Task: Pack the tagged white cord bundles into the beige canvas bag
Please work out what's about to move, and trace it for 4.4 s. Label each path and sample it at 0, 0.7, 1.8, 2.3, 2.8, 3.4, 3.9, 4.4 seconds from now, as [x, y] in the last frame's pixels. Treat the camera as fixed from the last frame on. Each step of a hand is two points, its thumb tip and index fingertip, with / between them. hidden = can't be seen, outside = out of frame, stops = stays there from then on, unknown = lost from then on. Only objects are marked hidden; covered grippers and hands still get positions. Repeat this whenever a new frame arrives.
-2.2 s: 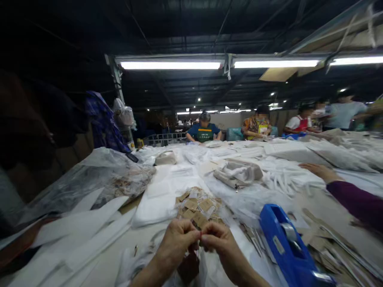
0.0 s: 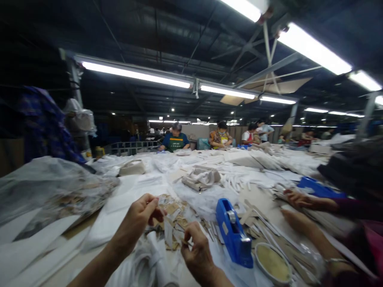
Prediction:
brown paper hang tag with string: [169, 233] [173, 246] hidden hidden hidden [164, 244] hidden hidden
left hand: [166, 198]/[162, 207] [169, 205]/[164, 213] [164, 200]/[160, 207] [171, 200]/[169, 208] [174, 202]/[172, 209] [156, 207]/[154, 213] [133, 251]/[142, 245] [132, 248]/[141, 246]
right hand: [189, 248]/[188, 244] [181, 257]/[178, 246] [182, 238]/[179, 242] [181, 248]/[181, 223] [170, 233]/[167, 237] [159, 219]/[161, 224] [150, 231]/[150, 231] [148, 237]/[143, 243]

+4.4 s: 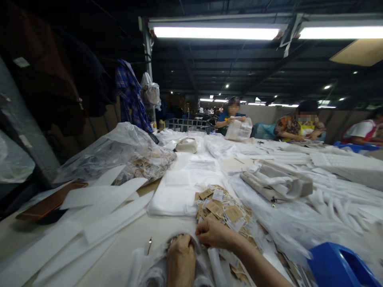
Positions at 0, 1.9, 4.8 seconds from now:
brown paper hang tag with string: hidden [198, 239] [195, 281]
long white foam strip: [45, 251] [45, 251] [64, 241]
left hand: [184, 245]/[194, 247] [187, 275]/[191, 280] [109, 232]/[104, 226]
right hand: [203, 242]/[197, 247] [189, 246]/[196, 233] unknown

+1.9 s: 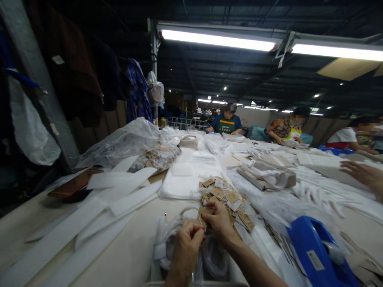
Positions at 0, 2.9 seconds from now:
brown paper hang tag with string: [203, 217] [202, 247]
long white foam strip: [57, 242] [85, 219]
left hand: [203, 229]/[206, 233] [132, 207]/[126, 203]

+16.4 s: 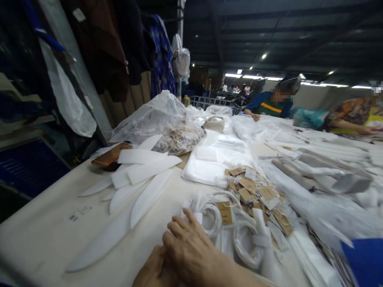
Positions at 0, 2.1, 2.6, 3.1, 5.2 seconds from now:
flat beige bag with coiled wrapped straps: [212, 259] hidden [293, 125] [294, 133] [281, 142]
beige handbag with wrapped handles: [320, 174] [320, 174] [320, 174] [320, 174] [238, 263]

